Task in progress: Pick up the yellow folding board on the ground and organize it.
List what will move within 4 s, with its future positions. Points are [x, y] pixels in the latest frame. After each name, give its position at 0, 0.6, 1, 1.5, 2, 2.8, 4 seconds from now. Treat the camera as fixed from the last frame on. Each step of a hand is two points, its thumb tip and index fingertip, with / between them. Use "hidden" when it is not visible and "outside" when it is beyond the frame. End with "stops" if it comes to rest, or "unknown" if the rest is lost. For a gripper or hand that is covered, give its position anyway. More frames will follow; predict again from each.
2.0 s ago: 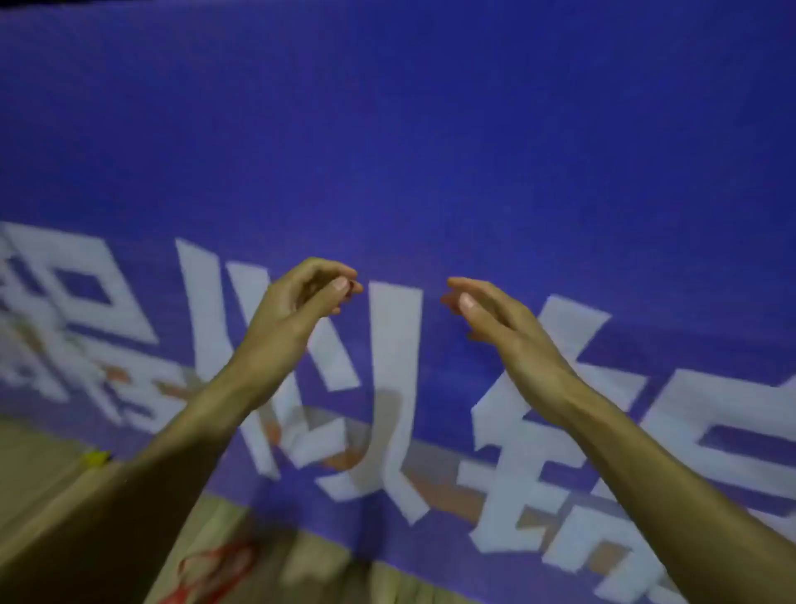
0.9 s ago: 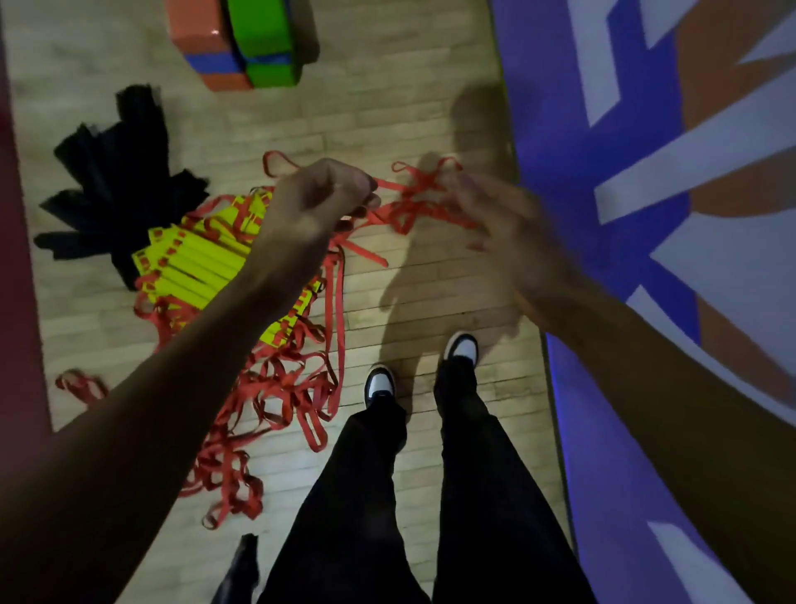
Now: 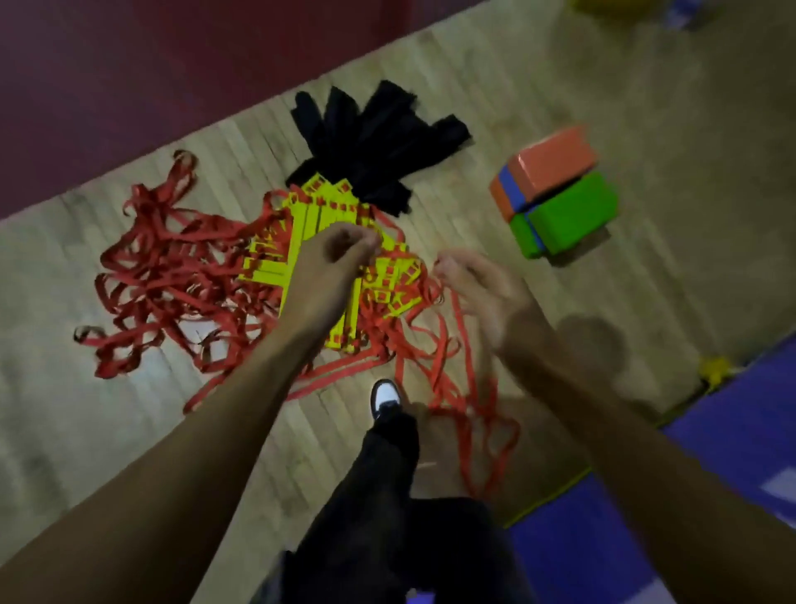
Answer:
yellow folding slat ladder with red straps: [321, 255] [321, 255] [321, 255] [321, 255] [321, 255] [324, 267] [347, 275]
left hand: [370, 241]/[380, 250] [375, 118]/[388, 113] [310, 161]/[319, 151] [279, 202]/[283, 193] [332, 239]/[337, 235] [359, 279]/[337, 285] [360, 296]/[359, 297]
right hand: [438, 260]/[429, 256] [452, 85]/[431, 98] [365, 101]/[352, 118] [304, 137]/[294, 149] [327, 210]/[322, 216] [343, 253]/[335, 263] [359, 257]/[359, 256]

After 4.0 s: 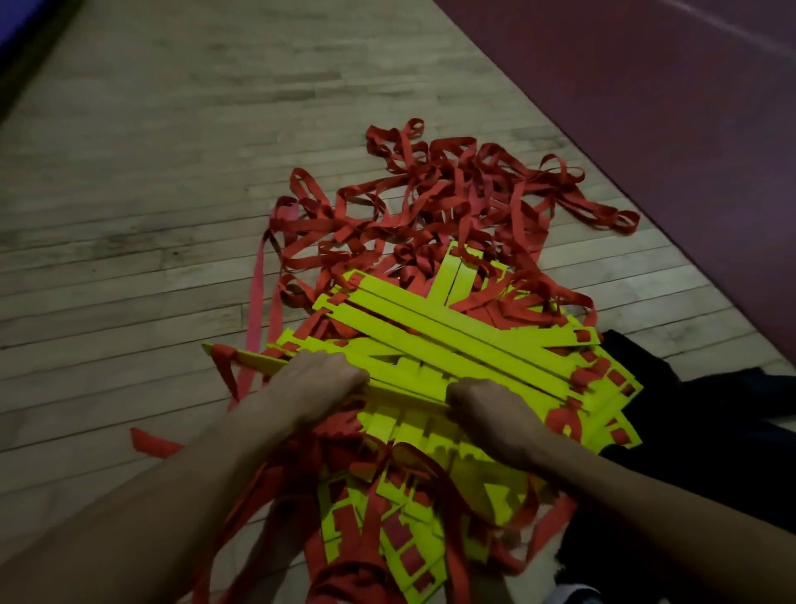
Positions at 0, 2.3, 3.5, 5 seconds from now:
yellow folding slat ladder with red straps: [417, 371] [376, 400] [372, 419] hidden
left hand: [361, 379]/[360, 381] [383, 384]/[362, 345] [332, 377]/[343, 380] unknown
right hand: [453, 406]/[455, 406] [446, 378]/[448, 339] [458, 377]/[447, 371] unknown

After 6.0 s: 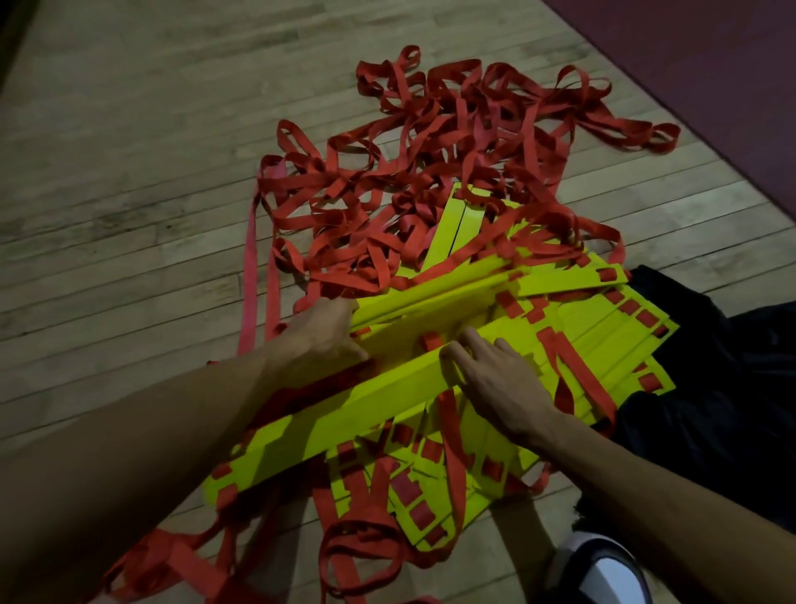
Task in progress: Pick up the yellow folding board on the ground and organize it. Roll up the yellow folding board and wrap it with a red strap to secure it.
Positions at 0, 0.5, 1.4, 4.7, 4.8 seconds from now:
left hand: [369, 357]/[356, 311] [367, 372]/[360, 350] [379, 356]/[363, 358] unknown
right hand: [474, 408]/[453, 363] [469, 387]/[443, 358] [472, 392]/[457, 356] unknown

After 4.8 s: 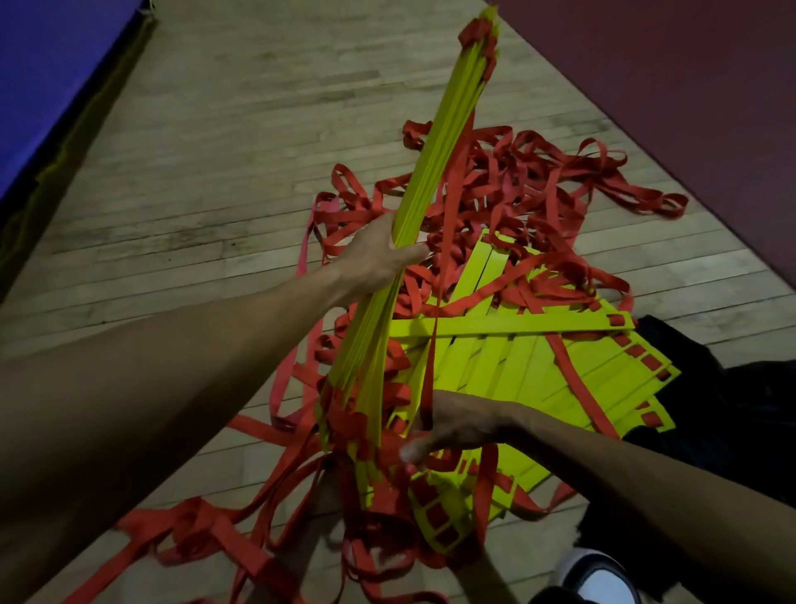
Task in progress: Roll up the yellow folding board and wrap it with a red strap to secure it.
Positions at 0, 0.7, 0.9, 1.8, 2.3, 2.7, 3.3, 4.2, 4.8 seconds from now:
yellow folding slat ladder with red straps: hidden [323, 292] [313, 303] [340, 331] [351, 319] [359, 323] [357, 271] [365, 277] [386, 297]

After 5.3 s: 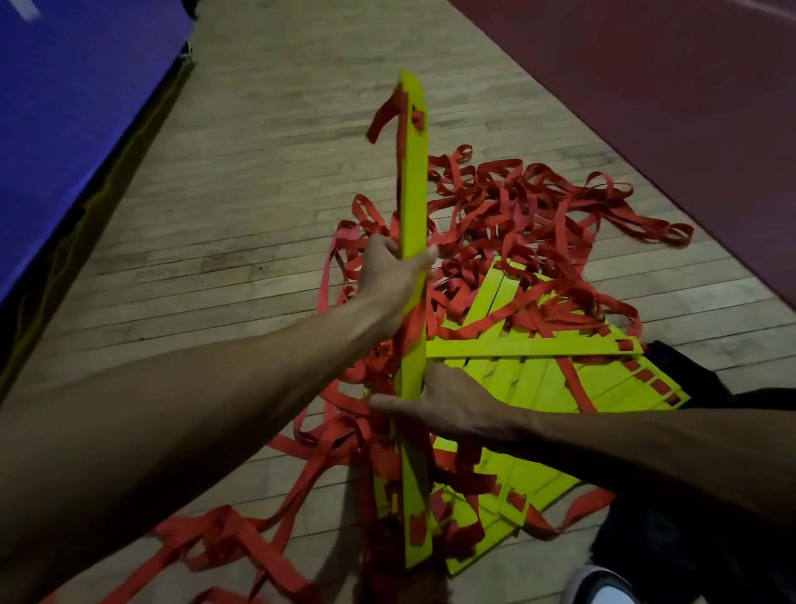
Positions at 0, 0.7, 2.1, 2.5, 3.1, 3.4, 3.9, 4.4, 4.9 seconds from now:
yellow folding slat ladder with red straps: [412, 318] [402, 308] [401, 322] [410, 310] [414, 334] [416, 347] [406, 334] [412, 326] [418, 337]
left hand: [441, 247]/[411, 246] [417, 236]/[387, 230] [398, 231]/[391, 228] [444, 231]/[436, 234] [450, 239]/[420, 236] [448, 265]/[447, 251] [421, 223]/[439, 262] [433, 221]/[421, 239] [452, 255]/[447, 224]
right hand: [363, 395]/[401, 408] [373, 399]/[404, 419] [382, 380]/[409, 414] [381, 387]/[390, 397] [367, 393]/[406, 415] [368, 393]/[388, 414] [371, 384]/[402, 414] [374, 394]/[409, 399] [378, 362]/[414, 392]

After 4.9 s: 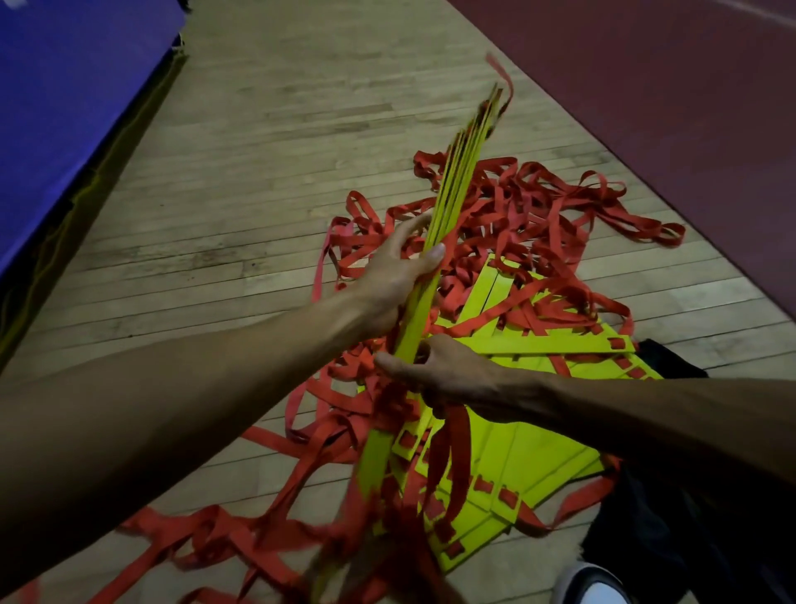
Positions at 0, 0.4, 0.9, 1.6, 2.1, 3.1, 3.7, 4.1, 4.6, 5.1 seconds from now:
yellow folding slat ladder with red straps: [410, 334] [413, 336] [405, 336] [411, 347] [399, 361] [423, 347] [435, 323] [435, 414] [453, 455] [444, 406]
left hand: [446, 251]/[440, 220] [438, 286]/[437, 256] [416, 286]/[421, 283] [417, 282]/[388, 279] [419, 309]/[407, 280] unknown
right hand: [369, 359]/[406, 389] [378, 387]/[384, 393] [378, 380]/[411, 411] [381, 356]/[417, 396] [376, 381]/[409, 409] [402, 357]/[417, 398] [393, 321]/[425, 361] [415, 340]/[453, 379] [428, 446]/[475, 467] [436, 425]/[437, 438]

